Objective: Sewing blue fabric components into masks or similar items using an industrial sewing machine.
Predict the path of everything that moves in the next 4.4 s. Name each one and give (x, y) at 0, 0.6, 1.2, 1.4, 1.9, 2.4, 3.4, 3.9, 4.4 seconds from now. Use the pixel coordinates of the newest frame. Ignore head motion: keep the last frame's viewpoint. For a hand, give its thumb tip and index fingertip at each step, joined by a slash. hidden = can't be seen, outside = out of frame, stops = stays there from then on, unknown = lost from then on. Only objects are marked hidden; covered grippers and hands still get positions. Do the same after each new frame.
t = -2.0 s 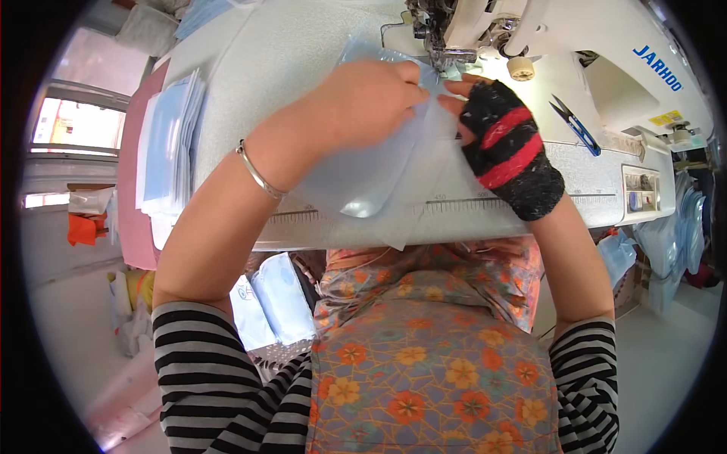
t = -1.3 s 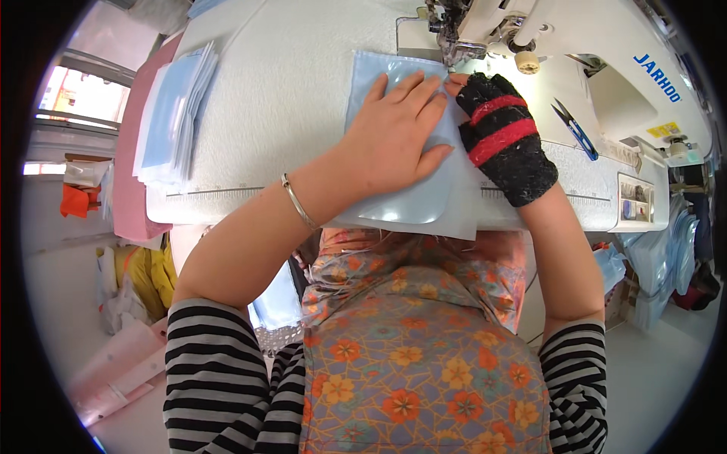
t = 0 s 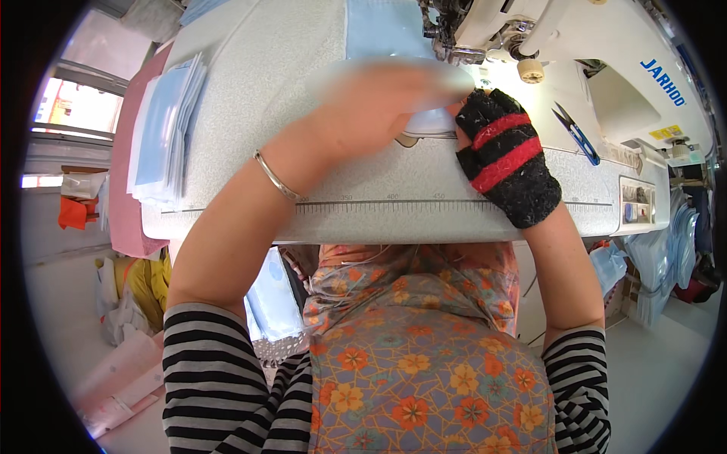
light blue fabric piece with clear plastic layer: (392, 51) (381, 44) (358, 74) (360, 83) (357, 57) (355, 37) (131, 237) (275, 300) (275, 300)
left hand: (414, 105)/(434, 90) (412, 104)/(432, 81) (436, 131)/(433, 95) (437, 143)/(442, 104) (419, 112)/(435, 87) (387, 73)/(394, 48) (130, 260)/(120, 251) (191, 221)/(171, 206) (176, 129)/(172, 136)
right hand: (469, 127)/(451, 104) (461, 133)/(446, 101) (470, 121)/(452, 95) (471, 125)/(453, 102) (467, 127)/(452, 98) (473, 117)/(459, 105) (489, 104)/(477, 89) (500, 104)/(486, 90) (494, 109)/(479, 96)

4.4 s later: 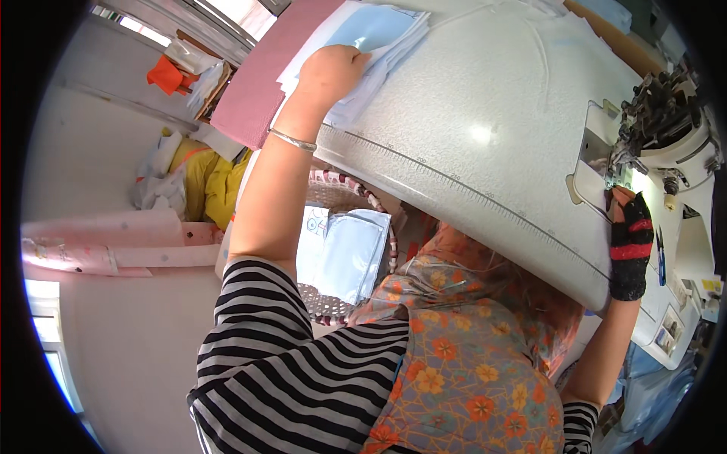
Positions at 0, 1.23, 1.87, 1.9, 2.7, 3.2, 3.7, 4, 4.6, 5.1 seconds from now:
light blue fabric piece with clear plastic layer: (361, 40) (357, 42) (549, 201) (545, 207) (532, 210) (532, 210) (528, 209) (536, 206) (543, 207) (553, 201)
left hand: (368, 60)/(355, 63) (355, 60)/(348, 57) (564, 227)/(552, 214) (567, 218)/(555, 201) (584, 158)/(591, 136) (578, 188)/(585, 173) (574, 203)/(579, 192) (582, 199)/(596, 174) (575, 188)/(589, 163) (554, 247)/(578, 221)
right hand: (619, 205)/(614, 190) (614, 204)/(610, 190) (580, 257)/(575, 233) (580, 258)/(574, 235) (564, 244)/(572, 214) (555, 250)/(566, 218) (596, 214)/(596, 190) (600, 205)/(602, 178) (599, 233)/(592, 209) (604, 230)/(597, 210)

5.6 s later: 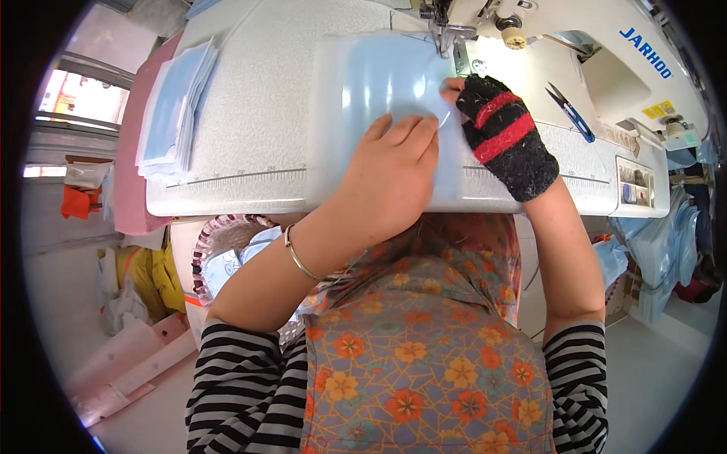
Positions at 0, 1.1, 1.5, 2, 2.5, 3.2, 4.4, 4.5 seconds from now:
light blue fabric piece with clear plastic layer: (389, 113) (375, 31) (353, 94) (365, 104) (365, 89) (356, 46) (355, 36) (355, 36)
left hand: (420, 167)/(441, 136) (407, 68)/(418, 58) (410, 98)/(409, 89) (440, 107)/(442, 71) (424, 114)/(436, 89) (411, 71)/(432, 60) unknown
right hand: (473, 112)/(447, 93) (466, 105)/(441, 78) (465, 111)/(439, 83) (472, 110)/(449, 85) (476, 116)/(452, 92) (470, 105)/(447, 81) (469, 109)/(450, 91) (468, 110)/(449, 91)

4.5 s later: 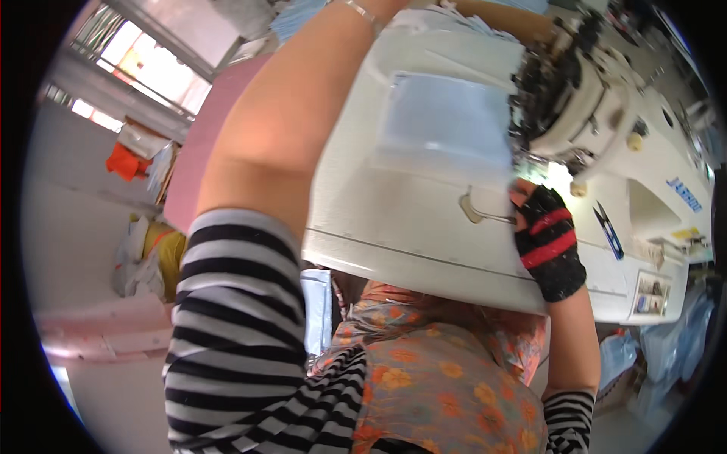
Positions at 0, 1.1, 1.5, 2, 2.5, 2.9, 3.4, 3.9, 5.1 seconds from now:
light blue fabric piece with clear plastic layer: (446, 123) (471, 221) (467, 216) (471, 220) (475, 219) (477, 220) (480, 176) (481, 139) (460, 150)
translucent plastic offcut strips: (354, 174) (354, 174) (346, 207) (386, 109) (421, 33) hidden hidden hidden hidden
left hand: outside (495, 229)/(506, 182) (362, 219)/(360, 190) outside (466, 93)/(476, 85) (488, 241)/(503, 201) (490, 215)/(505, 201) (481, 180)/(506, 172) (491, 206)/(505, 186)
right hand: (525, 215)/(514, 196) (522, 214)/(516, 188) (535, 216)/(516, 184) (534, 217)/(522, 192) (530, 223)/(520, 192) (524, 227)/(514, 204) (524, 226)/(516, 200) (512, 221)/(513, 190) (526, 214)/(518, 192)

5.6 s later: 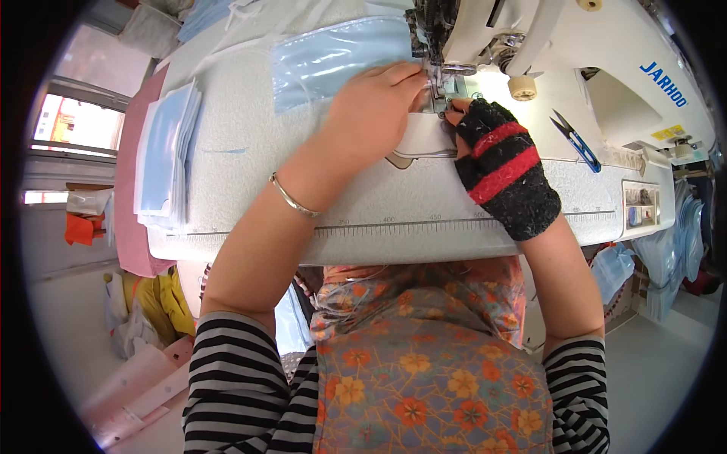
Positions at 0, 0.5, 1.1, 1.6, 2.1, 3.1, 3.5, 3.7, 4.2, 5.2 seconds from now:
light blue fabric piece with clear plastic layer: (343, 62) (349, 15) (272, 65) (177, 170) (263, 318) (284, 324) stops
light blue fabric piece with clear plastic layer: (165, 150) (165, 150) (165, 150) (165, 150) (165, 150) (165, 145) (356, 187) (360, 202) (389, 188) (384, 133)
left hand: (409, 101)/(418, 76) (344, 36)/(346, 31) outside (97, 171)/(97, 161) (277, 301)/(271, 289) (193, 152)/(194, 122) (413, 226)/(409, 205) (412, 171)/(407, 147) (441, 154)/(443, 116) (430, 170)/(438, 132)
right hand: (467, 134)/(450, 115) (468, 133)/(454, 118) (467, 132)/(455, 118) (479, 118)/(466, 105) (494, 111)/(479, 96) (484, 124)/(471, 115) (459, 202)/(434, 183) (460, 210)/(432, 187) (480, 141)/(456, 121) (476, 163)/(450, 137)

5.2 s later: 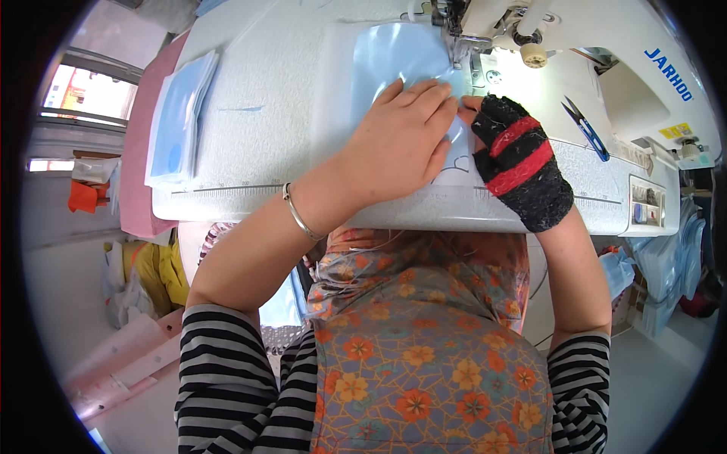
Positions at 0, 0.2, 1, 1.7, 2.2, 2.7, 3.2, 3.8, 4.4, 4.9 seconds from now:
light blue fabric piece with clear plastic layer: (398, 102) (395, 69) (393, 27) (377, 29) (364, 114) (365, 87) (360, 54) (384, 130) (416, 139) (408, 81)
left hand: (440, 141)/(451, 104) (430, 128)/(447, 106) (423, 82)/(443, 71) (421, 81)/(433, 73) (435, 125)/(447, 90) (424, 106)/(445, 88) (419, 75)/(440, 63) (415, 110)/(434, 84) (456, 140)/(452, 90) (440, 118)/(450, 89)
right hand: (486, 139)/(462, 111) (487, 137)/(464, 107) (483, 116)/(460, 89) (481, 102)/(468, 87) (479, 122)/(460, 99) (484, 125)/(459, 95) (481, 113)/(456, 87) (472, 112)/(453, 92) (485, 118)/(461, 90) (484, 133)/(464, 103)

